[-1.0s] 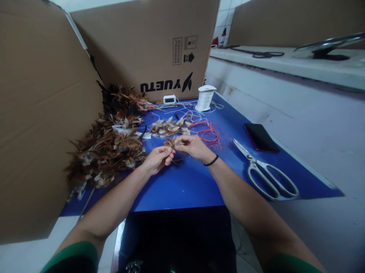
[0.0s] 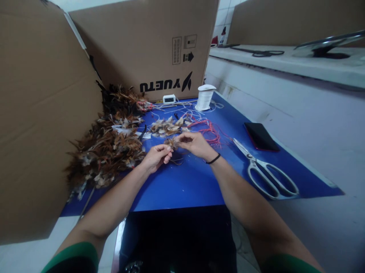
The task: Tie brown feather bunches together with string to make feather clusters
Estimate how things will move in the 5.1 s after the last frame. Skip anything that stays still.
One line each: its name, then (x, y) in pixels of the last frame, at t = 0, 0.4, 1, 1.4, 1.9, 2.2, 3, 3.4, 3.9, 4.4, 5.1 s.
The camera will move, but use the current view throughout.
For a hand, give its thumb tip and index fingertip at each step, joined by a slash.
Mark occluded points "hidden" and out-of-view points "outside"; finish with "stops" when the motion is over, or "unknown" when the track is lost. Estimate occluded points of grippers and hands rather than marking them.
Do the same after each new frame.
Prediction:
left hand: (172, 147)/(172, 151) (168, 143)/(168, 147) (169, 145)/(169, 148) (172, 146)/(171, 150) (174, 149)/(173, 155) (175, 151)/(173, 156) (174, 151)/(173, 156) (163, 139)/(163, 144) (165, 140)/(165, 145) (167, 142)/(167, 146) (172, 146)/(171, 150)
right hand: (177, 144)/(177, 143) (185, 152)/(185, 152) (181, 147)/(180, 147) (180, 145)/(178, 147) (181, 151)/(178, 153) (180, 154)/(178, 157) (177, 152)/(177, 154) (182, 161)/(179, 161) (184, 164)/(182, 166) (180, 148)/(179, 144) (173, 145)/(174, 143)

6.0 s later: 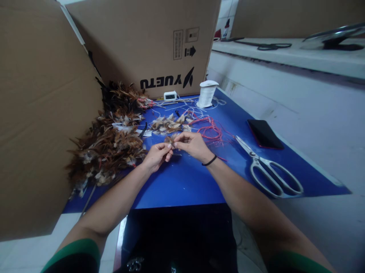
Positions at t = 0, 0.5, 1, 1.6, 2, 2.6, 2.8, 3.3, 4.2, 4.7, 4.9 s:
left hand: (174, 145)/(172, 150) (174, 145)/(172, 151) (174, 145)/(172, 150) (174, 145)/(172, 151) (170, 142)/(170, 149) (173, 148)/(174, 149) (174, 145)/(174, 151) (173, 145)/(174, 152) (175, 152)/(176, 157) (175, 151)/(175, 155) (175, 148)/(173, 153)
right hand: (175, 145)/(175, 143) (174, 145)/(175, 143) (174, 145)/(176, 143) (174, 144)/(174, 143) (170, 148)/(173, 142) (171, 143)/(175, 145) (172, 143)/(174, 144) (172, 146)/(173, 147) stops

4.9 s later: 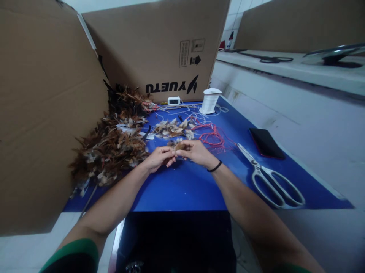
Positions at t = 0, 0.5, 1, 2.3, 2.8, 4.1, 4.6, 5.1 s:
small brown feather bunch: (176, 149) (177, 149) (177, 149) (140, 129) (140, 130) (171, 144) stops
left hand: (178, 152)/(176, 157) (177, 152)/(177, 157) (177, 152)/(177, 158) (141, 128)/(145, 134) (142, 130)/(145, 134) (172, 146)/(173, 149) stops
right hand: (175, 152)/(177, 153) (176, 150)/(176, 152) (176, 151)/(176, 153) (167, 137)/(165, 136) (160, 126)/(162, 130) (193, 153)/(193, 156) (185, 155)/(180, 152) (181, 156)/(181, 158)

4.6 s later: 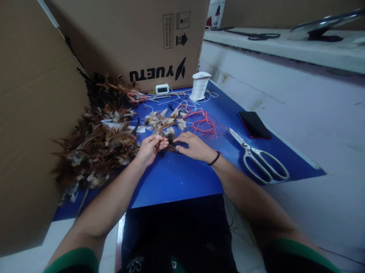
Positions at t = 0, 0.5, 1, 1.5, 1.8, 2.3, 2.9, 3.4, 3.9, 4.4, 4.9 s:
small brown feather bunch: (160, 133) (161, 134) (161, 134) (168, 139) (169, 139) (168, 138) (171, 137) (169, 139) (171, 138) (166, 138) (162, 130)
left hand: (160, 136)/(162, 139) (163, 136)/(164, 140) (163, 136)/(163, 140) (170, 143)/(170, 148) (170, 144)/(171, 149) (171, 143)/(170, 147) (170, 142)/(171, 147) (173, 143)/(173, 149) (171, 143)/(174, 150) (163, 141)/(167, 148) (159, 136)/(165, 142)
right hand: (178, 146)/(173, 143) (174, 147)/(174, 149) (178, 139)/(173, 139) (178, 143)/(173, 144) (178, 144)/(173, 145) (179, 142)/(172, 140) (172, 142)/(173, 143) (174, 142)/(173, 144) (179, 133)/(179, 134) (146, 127)/(143, 125) (156, 120)/(157, 122)

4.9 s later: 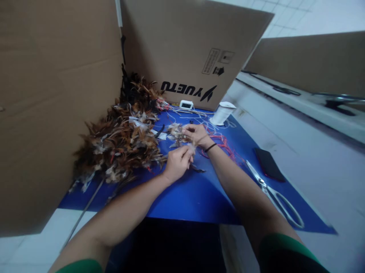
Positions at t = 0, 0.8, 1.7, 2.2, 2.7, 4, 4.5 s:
small brown feather bunch: (196, 144) (171, 129) (170, 129) (172, 130) (185, 140) (186, 142) (184, 137)
left hand: (192, 149)/(194, 156) (175, 135)/(175, 139) (174, 134)/(175, 139) (176, 135)/(176, 140) (190, 145)/(187, 150) (191, 148)/(186, 152) (188, 143)/(184, 147)
right hand: (183, 131)/(182, 133) (203, 148)/(198, 145) (192, 132)/(187, 130) (193, 127)/(192, 129) (207, 142)/(209, 144) (209, 141)/(207, 145) (204, 146)/(204, 148)

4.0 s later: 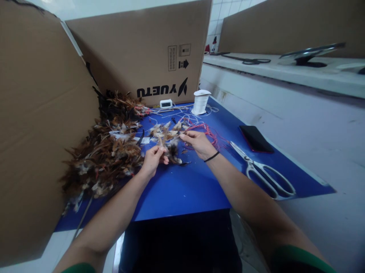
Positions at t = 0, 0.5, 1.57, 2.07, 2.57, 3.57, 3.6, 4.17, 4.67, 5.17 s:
small brown feather bunch: (161, 143) (156, 139) (162, 143) (172, 146) (164, 143) (166, 146) (166, 146) (167, 150) (168, 150) (153, 137)
left hand: (166, 147)/(165, 151) (160, 143)/(160, 148) (164, 146)/(165, 151) (173, 153)/(174, 157) (166, 147)/(167, 151) (168, 151)/(168, 158) (169, 151)/(169, 159) (167, 154)/(169, 160) (167, 156)/(169, 160) (154, 142)/(157, 145)
right hand: (180, 136)/(183, 139) (175, 141)/(178, 143) (177, 144)/(179, 137) (176, 145)/(176, 138) (178, 142)/(175, 140) (171, 148)/(171, 146) (171, 148)/(170, 147) (174, 150)/(170, 150) (173, 152)/(170, 152) (176, 142)/(175, 143)

